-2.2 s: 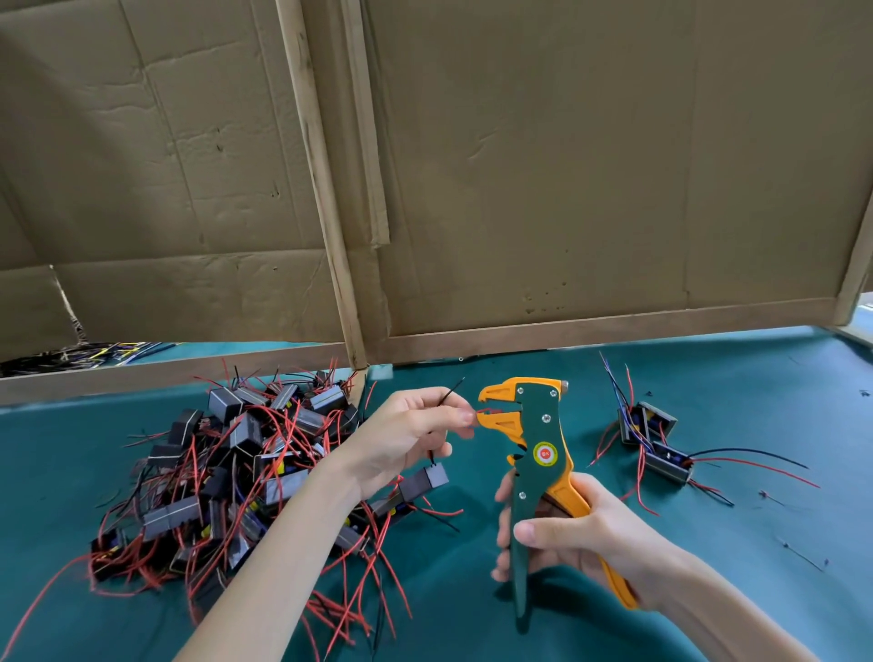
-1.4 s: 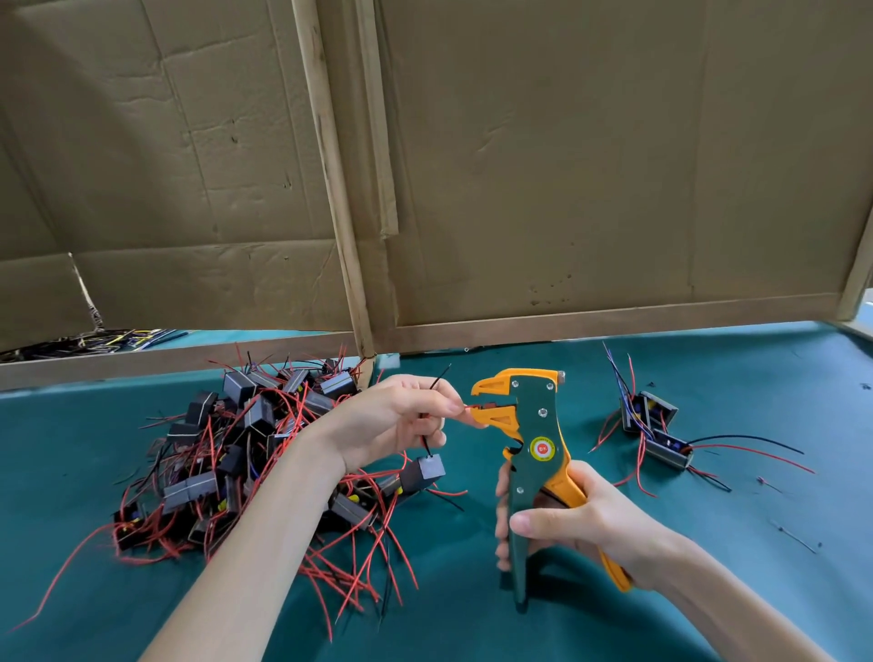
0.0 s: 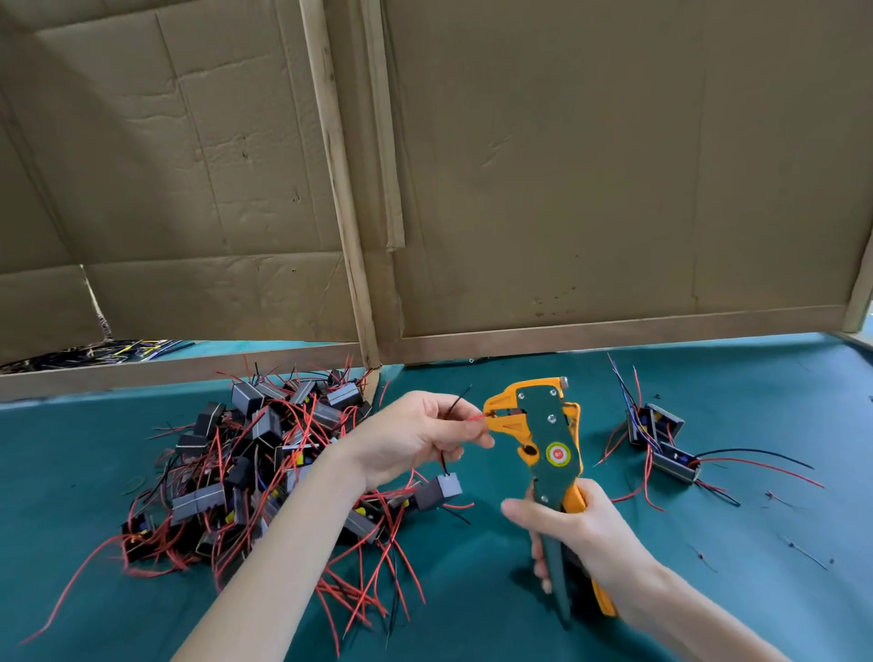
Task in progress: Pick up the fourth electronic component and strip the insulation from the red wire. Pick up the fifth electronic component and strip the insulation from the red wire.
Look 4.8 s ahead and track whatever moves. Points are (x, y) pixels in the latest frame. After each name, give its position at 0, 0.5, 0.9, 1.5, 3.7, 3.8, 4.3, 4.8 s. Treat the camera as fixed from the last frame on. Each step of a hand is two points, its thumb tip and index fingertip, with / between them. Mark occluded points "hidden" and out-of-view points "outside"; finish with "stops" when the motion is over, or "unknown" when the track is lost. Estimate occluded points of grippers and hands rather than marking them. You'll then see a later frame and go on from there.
green and orange wire stripper: (557, 459) (581, 433) (561, 446) (556, 454) hidden (560, 476) (549, 450) (545, 452)
black electronic component with wires: (436, 490) (458, 487) (447, 460) (431, 464) (694, 439) stops
black electronic component with wires: hidden (381, 428) (381, 428) (381, 428) (381, 428) (381, 428) (404, 415) (432, 401)
left hand: (488, 427)/(487, 430) (473, 415)/(479, 407) (480, 391)/(486, 400) (480, 396)/(490, 418) (663, 382)/(635, 345) (594, 381)/(597, 350) (375, 402)/(371, 385) (442, 361)/(449, 349)
right hand: (499, 517)/(520, 524) (523, 487)/(526, 476) (514, 510)/(509, 499) (516, 524)/(504, 505) unknown

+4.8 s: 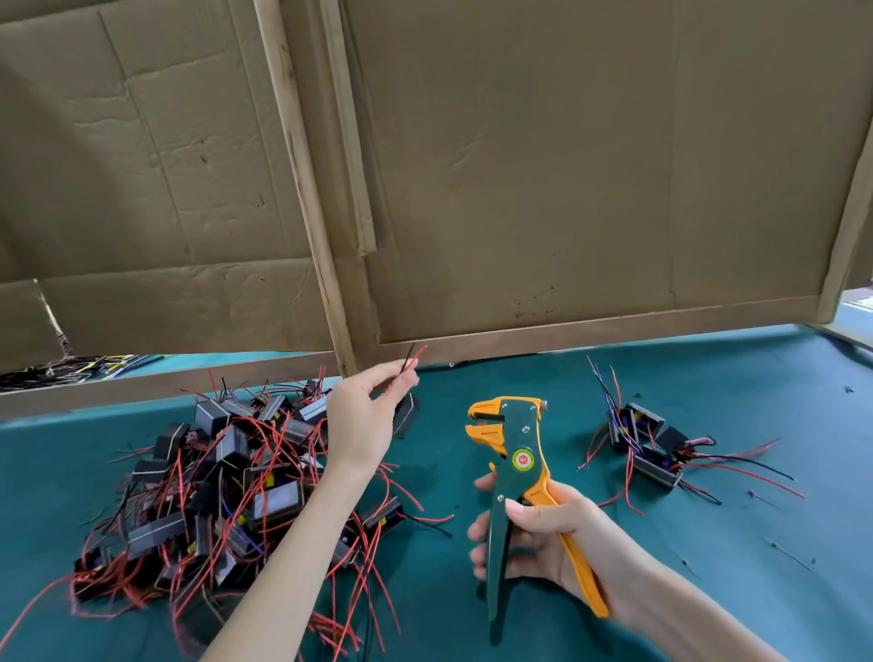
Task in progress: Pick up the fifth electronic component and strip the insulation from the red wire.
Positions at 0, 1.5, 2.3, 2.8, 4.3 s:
green and orange wire stripper: (522, 463) (526, 469) (527, 476) stops
black electronic component with wires: (404, 414) (391, 471) (385, 473) (376, 475) (386, 477)
left hand: (415, 370)/(422, 358) (447, 420)/(449, 426) (454, 425)/(454, 438) (451, 430)/(449, 444) (454, 428)/(456, 439)
right hand: (491, 519)/(470, 492) (486, 556)/(471, 490) (484, 560)/(485, 526) (475, 567)/(503, 552) (481, 574)/(479, 540)

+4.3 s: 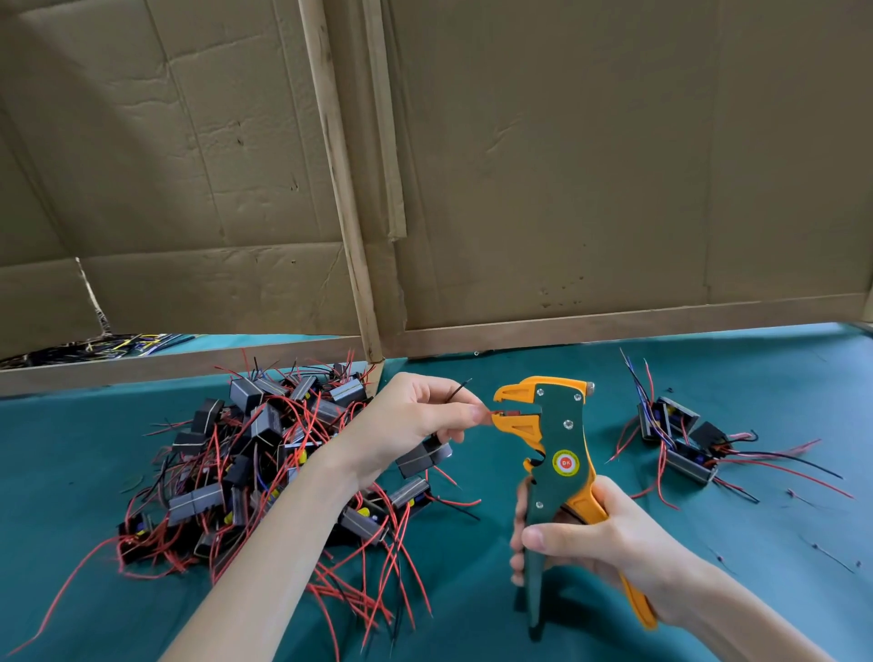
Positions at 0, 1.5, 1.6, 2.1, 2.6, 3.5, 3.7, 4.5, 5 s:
green and orange wire stripper: (563, 465) (582, 466) (572, 460) (576, 435) (587, 434) (566, 458) (565, 461) (561, 470) (566, 474)
black electronic component with wires: (424, 456) (443, 464) (454, 477) (462, 467) (455, 439) (437, 454) (433, 450) (419, 450) (415, 449)
left hand: (489, 412)/(491, 423) (488, 417)/(501, 423) (488, 417)/(505, 427) (484, 420)/(474, 411) (492, 390)/(488, 384) (492, 410)/(493, 409) (493, 411)/(495, 409) (483, 422)/(482, 421) (481, 424)/(481, 422)
right hand: (517, 556)/(514, 523) (514, 516)/(546, 536) (514, 518)/(526, 523) (550, 470)/(553, 438) (546, 494)/(542, 463) (518, 535)/(521, 494) (520, 544)/(522, 498) (518, 549)/(520, 504) (510, 545)/(534, 521)

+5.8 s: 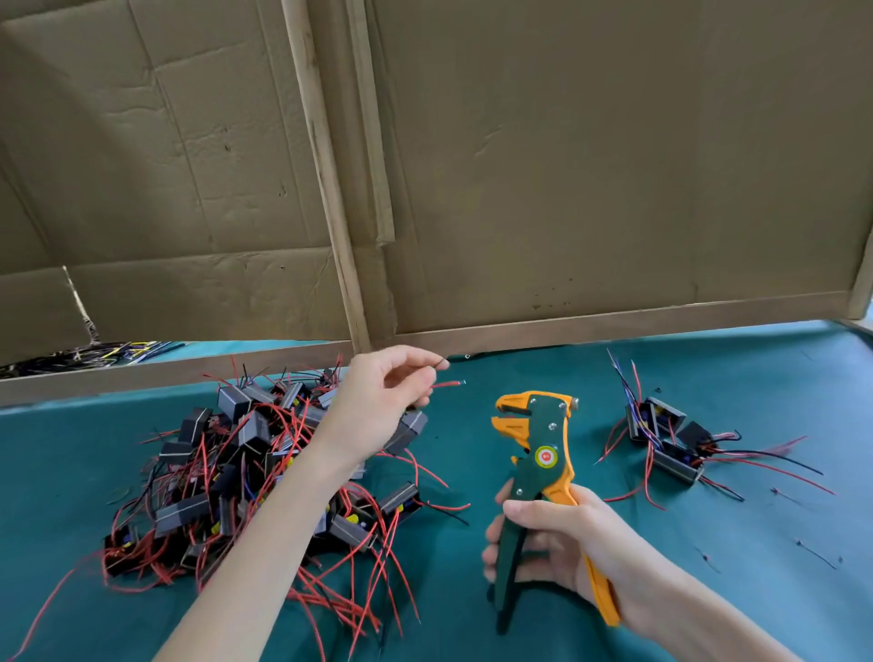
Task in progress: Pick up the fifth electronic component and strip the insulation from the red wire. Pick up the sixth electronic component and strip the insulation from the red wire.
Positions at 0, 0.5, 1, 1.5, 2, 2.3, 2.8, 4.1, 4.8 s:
green and orange wire stripper: (544, 460) (578, 506) (536, 463) (538, 459) (548, 453) (556, 447) (561, 444) (554, 454) (548, 473)
black electronic component with wires: (406, 430) (670, 358) (663, 420) stops
black electronic component with wires: (400, 502) (400, 502) (400, 502) (398, 502) (427, 460) (430, 413) (451, 416) (435, 443) (417, 457)
left hand: (431, 373)/(450, 368) (659, 312)/(652, 297) (446, 372)/(455, 346) (415, 491)/(405, 494) (426, 448)/(431, 428) (435, 390)/(440, 381) (450, 378)/(464, 396) (475, 406)/(482, 412) (472, 421)/(475, 433)
right hand: (499, 528)/(493, 519) (510, 517)/(484, 519) (505, 530)/(487, 517) (518, 520)/(486, 508) (527, 505)/(493, 498) (533, 497)/(501, 488) (536, 490)/(504, 485) (510, 531)/(498, 499) (504, 554)/(505, 523)

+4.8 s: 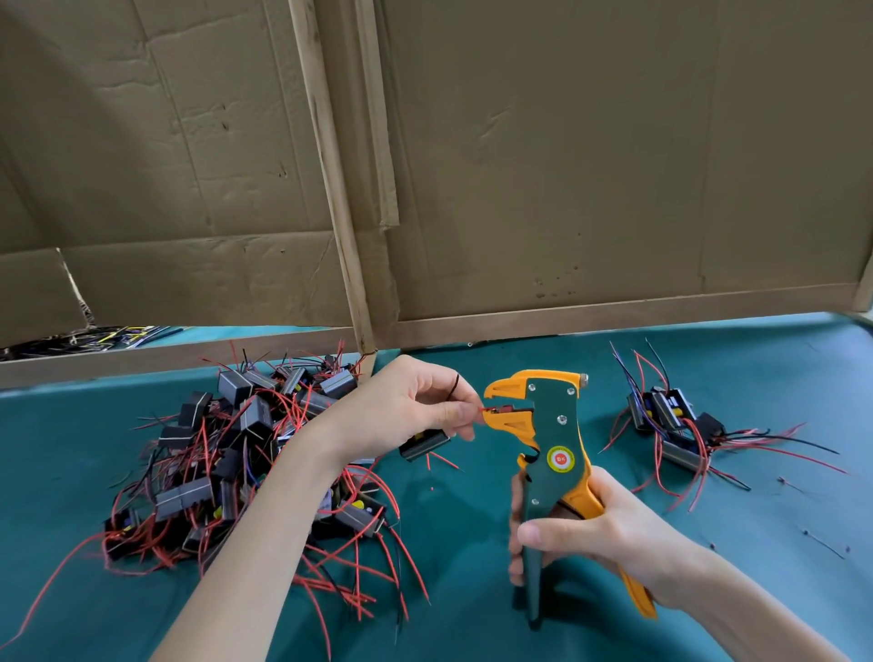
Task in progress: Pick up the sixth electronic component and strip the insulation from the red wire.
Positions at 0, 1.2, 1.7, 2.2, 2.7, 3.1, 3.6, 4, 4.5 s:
green and orange wire stripper: (558, 460) (570, 427) (569, 429) (568, 433) (572, 440) (570, 444) (575, 451) (582, 447) (584, 438)
black electronic component with wires: (426, 442) (451, 443) (455, 429) (459, 411) (456, 422) (452, 429) (448, 431) (451, 439) (524, 339)
left hand: (481, 407)/(485, 418) (453, 403)/(461, 380) (470, 360)/(468, 377) (477, 358)/(486, 365) (497, 368)/(498, 378) (501, 375)/(503, 386) (500, 378)/(501, 391) (495, 387)/(498, 397) (502, 268)/(484, 228)
right hand: (513, 540)/(514, 510) (536, 464)/(527, 442) (537, 468)/(520, 442) (537, 471)/(520, 444) (520, 495)/(521, 469) (520, 504)/(520, 482) (518, 508)/(537, 503) (510, 489)/(547, 516) (541, 476)/(525, 472)

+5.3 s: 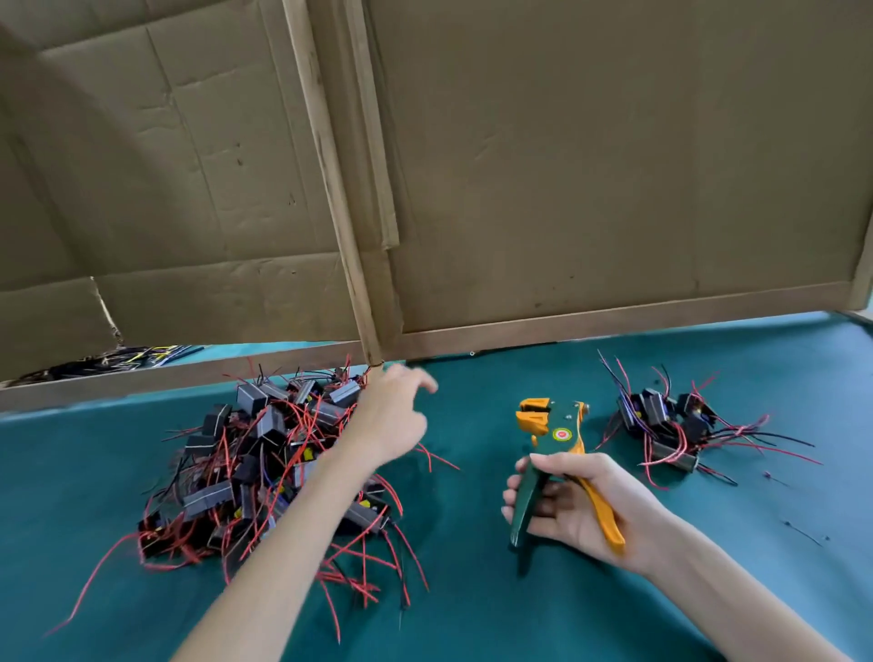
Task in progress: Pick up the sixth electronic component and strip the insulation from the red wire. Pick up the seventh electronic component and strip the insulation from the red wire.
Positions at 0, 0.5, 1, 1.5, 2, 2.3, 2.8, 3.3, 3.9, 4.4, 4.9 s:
green and orange wire stripper: (559, 440) (564, 440) (564, 439) (564, 439) (603, 413) (600, 415) (604, 410) (624, 402) (566, 428) (559, 438) (556, 446)
black electronic component with wires: hidden hidden (411, 386) (347, 302) (491, 437) (480, 461) (468, 467) (475, 446) (454, 440) (450, 453) (441, 461)
left hand: (402, 417)/(435, 391) (376, 439)/(373, 419) (418, 379)/(400, 385) (353, 295)/(337, 300) (495, 438)/(498, 395) (496, 467)/(484, 436) (453, 424)/(419, 451) (457, 408)/(462, 418) (477, 376)/(481, 386) (488, 389)/(492, 403) (484, 398)/(492, 415)
right hand: (526, 471)/(515, 480) (528, 471)/(517, 478) (527, 462)/(519, 475) (530, 462)/(520, 473) (561, 434)/(546, 432) (559, 439)/(546, 436) (562, 437)/(550, 433) (575, 426)/(569, 424) (527, 495)/(518, 476) (517, 501)/(509, 481) (512, 510)/(514, 494)

